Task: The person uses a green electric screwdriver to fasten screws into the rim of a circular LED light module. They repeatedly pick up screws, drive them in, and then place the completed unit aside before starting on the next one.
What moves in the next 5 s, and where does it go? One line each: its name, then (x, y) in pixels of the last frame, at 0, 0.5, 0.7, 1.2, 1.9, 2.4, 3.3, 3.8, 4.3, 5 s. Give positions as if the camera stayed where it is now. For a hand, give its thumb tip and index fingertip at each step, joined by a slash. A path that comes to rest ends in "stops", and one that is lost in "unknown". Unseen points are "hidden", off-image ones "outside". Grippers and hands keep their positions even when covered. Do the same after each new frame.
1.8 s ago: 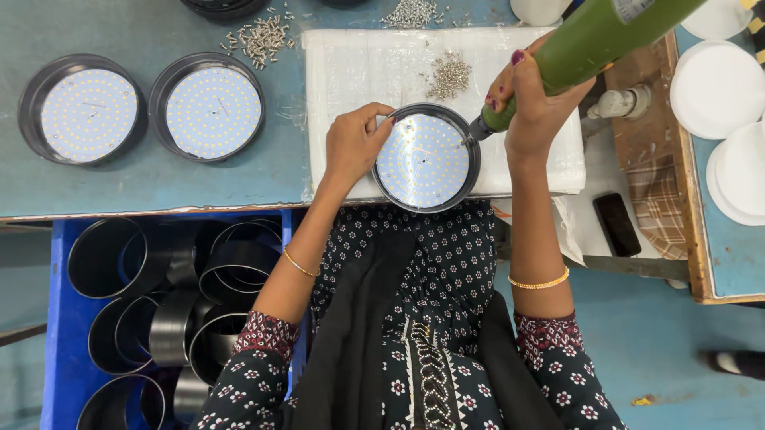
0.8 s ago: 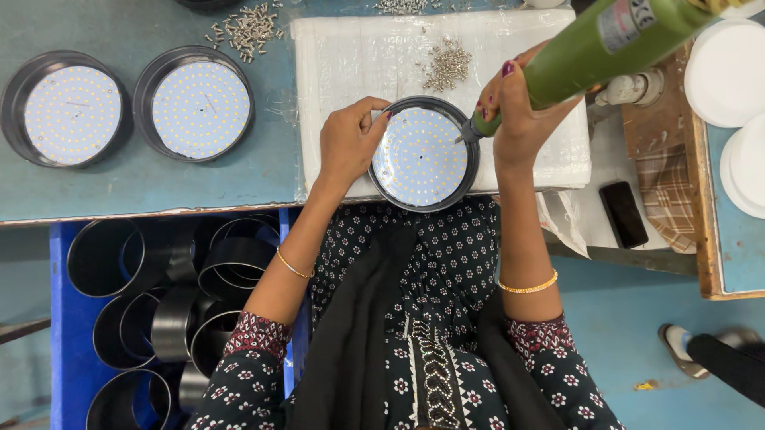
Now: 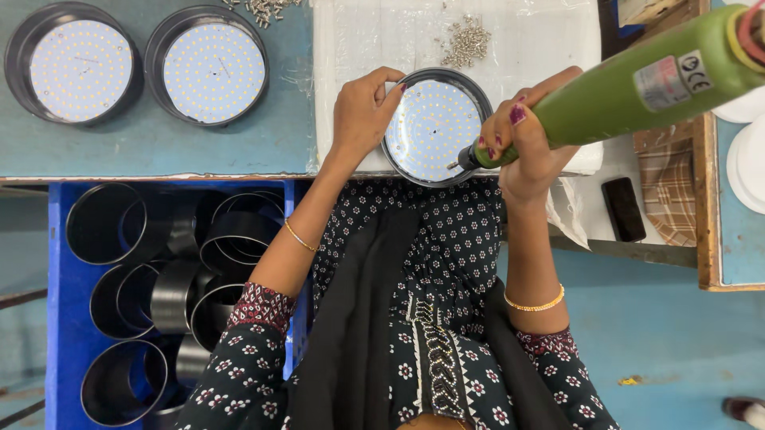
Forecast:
green electric screwdriver: (610, 98) (496, 174) (498, 163) (530, 150) (535, 179) (642, 262) (584, 173) (619, 132) (680, 118) outside
round LED module in black housing: (436, 128) (410, 140) (411, 138) (416, 135) (421, 140) (402, 140) (67, 63) (55, 60) stops
round LED module in black housing: (209, 68) (209, 68) (209, 68) (209, 68) (209, 68) (209, 68) (209, 68) (209, 68) (324, 108) (443, 140)
left hand: (402, 87)/(403, 79) (346, 108)/(350, 102) (347, 104)/(351, 99) (355, 98)/(360, 93) (374, 110)/(376, 107) (333, 139)/(337, 120) outside (184, 121)/(150, 118) (259, 134)/(251, 91) (428, 90)/(431, 72)
right hand: (521, 105)/(530, 105) (444, 151)/(457, 148) (455, 143)/(468, 140) (475, 131)/(489, 134) (461, 150)/(486, 150) (603, 183)/(632, 138) (617, 114)/(628, 112) (640, 84)/(652, 85) (740, 56)/(714, 62) (592, 116)/(619, 96)

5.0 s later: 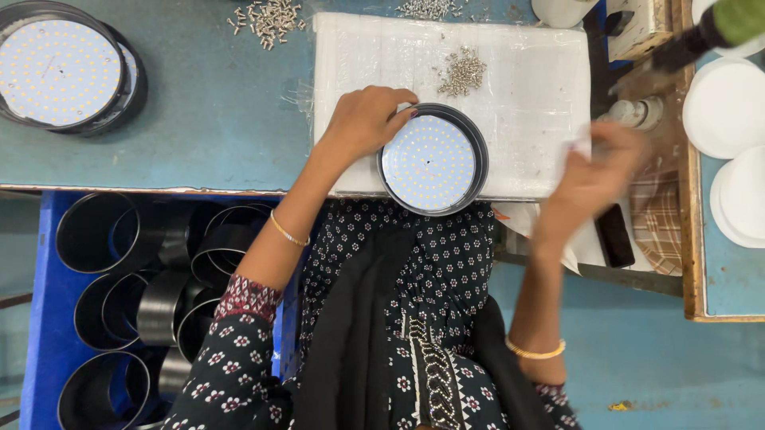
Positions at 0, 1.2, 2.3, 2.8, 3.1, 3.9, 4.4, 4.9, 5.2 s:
green electric screwdriver: (723, 26) (723, 26) (723, 26) (723, 26) (723, 26) (685, 99) (601, 130) (597, 151) (586, 141)
small silver screw: hidden hidden hidden hidden hidden hidden (498, 168) (493, 166) (478, 170)
left hand: (415, 113)/(418, 96) (419, 190)/(459, 135) (414, 191)/(460, 140) (457, 86)/(466, 51) (473, 76)/(472, 71) (492, 123)/(486, 124) (496, 183)/(494, 177) (492, 178)/(487, 170) (472, 174)/(474, 169)
right hand: (565, 143)/(589, 125) (488, 150)/(488, 137) (488, 151)/(488, 140) (511, 143)/(507, 130) (672, 141)/(692, 124) outside/(718, 70) outside/(628, 86) (751, 134)/(612, 96) (652, 142)/(579, 86)

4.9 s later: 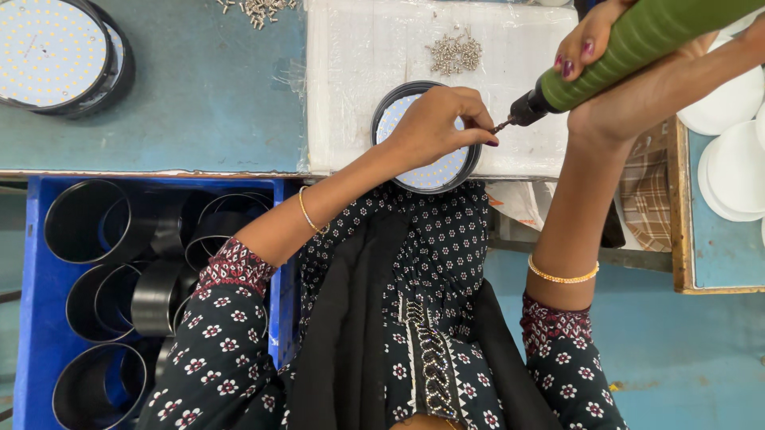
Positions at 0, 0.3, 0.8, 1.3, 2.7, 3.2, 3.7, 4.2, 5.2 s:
green electric screwdriver: (628, 45) (613, 50) (608, 51) (610, 60) (637, 29) (642, 23) (621, 18) (612, 13) outside
small silver screw: (493, 130) (476, 137) (465, 142) hidden hidden hidden hidden hidden hidden
small silver screw: hidden hidden hidden hidden hidden hidden (475, 110) (466, 107) (430, 85)
left hand: (493, 142)/(487, 135) (470, 142)/(473, 137) (441, 152)/(465, 143) (446, 158)/(446, 115) (469, 32)/(461, 30) (461, 72)/(465, 51) (468, 119)/(486, 82) (462, 114)/(478, 67) (393, 91)/(398, 78)
right hand: (763, 68)/(618, 44) (661, 85)/(583, 36) (654, 89)/(555, 62) (627, 112)/(540, 71) (693, 70)/(577, 42) (701, 64)/(615, 11) (733, 47)/(589, 17) (704, 41)/(574, 4) outside

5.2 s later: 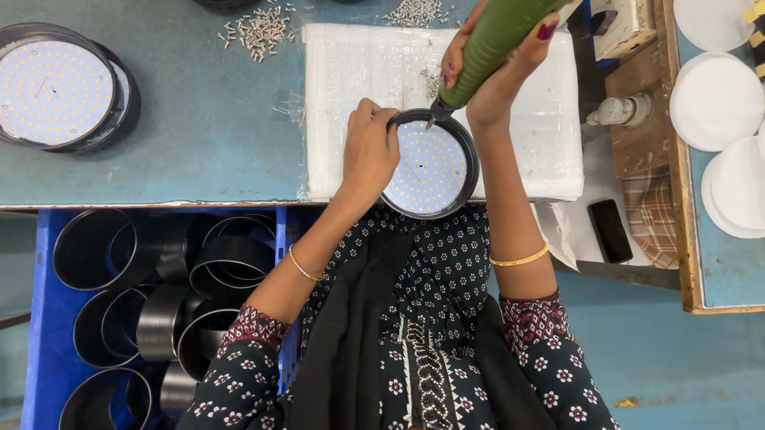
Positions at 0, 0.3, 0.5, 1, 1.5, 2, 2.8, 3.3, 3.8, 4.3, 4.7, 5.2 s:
green electric screwdriver: (493, 42) (485, 31) (487, 25) (495, 32) (500, 41) (525, 32) (537, 38) (488, 48) (492, 45) (493, 43) (504, 48) (595, 67)
left hand: (392, 128)/(397, 115) (391, 124)/(397, 115) (393, 120)/(399, 111) (410, 128)/(401, 117) (419, 136)/(416, 108) (435, 141)/(428, 136) (434, 156)/(428, 106) (419, 188)/(411, 146) (420, 186)/(413, 144) (423, 183)/(414, 141) (417, 161)/(411, 139) (430, 83)/(429, 78)
right hand: (555, 39)/(470, 36) (547, 28)/(463, 21) (549, 12)/(463, 17) (553, 29)/(469, 26) (569, 36)/(482, 31) (626, 27)/(502, 21) (637, 41)/(516, 24) (546, 44)/(471, 36) (549, 39)/(471, 36) (548, 37)/(470, 37) (571, 38)/(490, 27) (689, 76)/(570, 54)

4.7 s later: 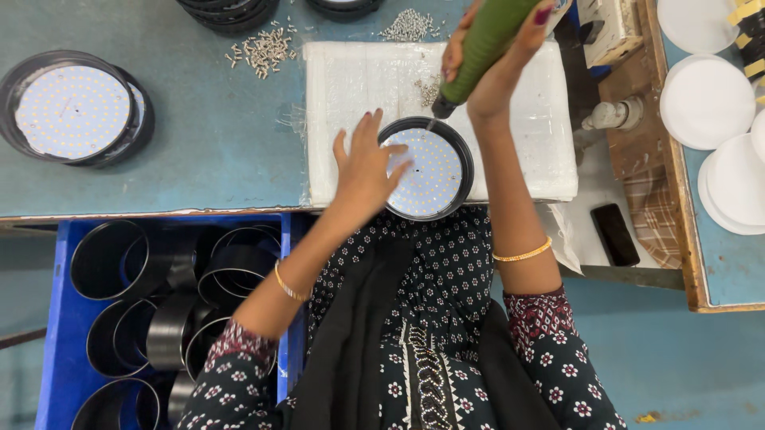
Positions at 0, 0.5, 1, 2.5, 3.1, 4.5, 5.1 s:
green electric screwdriver: (484, 43) (570, 53) (550, 77) (537, 91) (539, 83) (499, 133) (491, 156)
small silver screw: hidden hidden hidden (440, 167) (433, 168) (392, 208) hidden
left hand: (409, 163)/(402, 141) (420, 87)/(419, 82) (424, 93)/(419, 88) (434, 180)/(430, 168) (425, 172)/(417, 156) (400, 210)/(418, 152) (396, 214)/(416, 154)
right hand: (548, 29)/(470, 24) (662, 54)/(547, 43) (644, 75)/(535, 64) (667, 77)/(540, 99) (662, 83)/(527, 78) (529, 180)/(452, 151) (501, 214)/(434, 168)

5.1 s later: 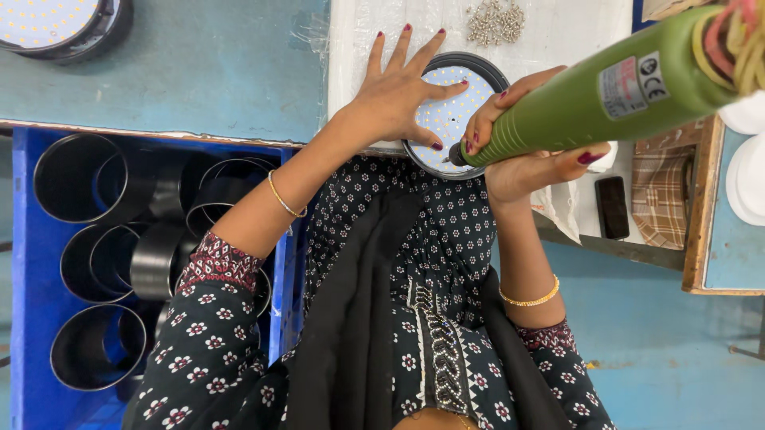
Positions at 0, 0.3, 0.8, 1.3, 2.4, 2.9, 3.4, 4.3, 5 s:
green electric screwdriver: (598, 98) (627, 78) (739, 61) (746, 58) (702, 9) outside outside outside outside
small silver screw: hidden hidden hidden hidden (484, 103) (431, 103) (426, 96) hidden hidden
left hand: (431, 156)/(465, 88) (435, 150)/(464, 90) (476, 13)/(476, 7) (479, 28)/(472, 23) (473, 111)/(488, 75) (415, 66)/(403, 64) (419, 68)/(396, 92) stops
right hand: (601, 171)/(508, 106) (649, 147)/(536, 93) outside/(686, 71) outside/(669, 72) outside outside outside (551, 16)/(453, 5) outside

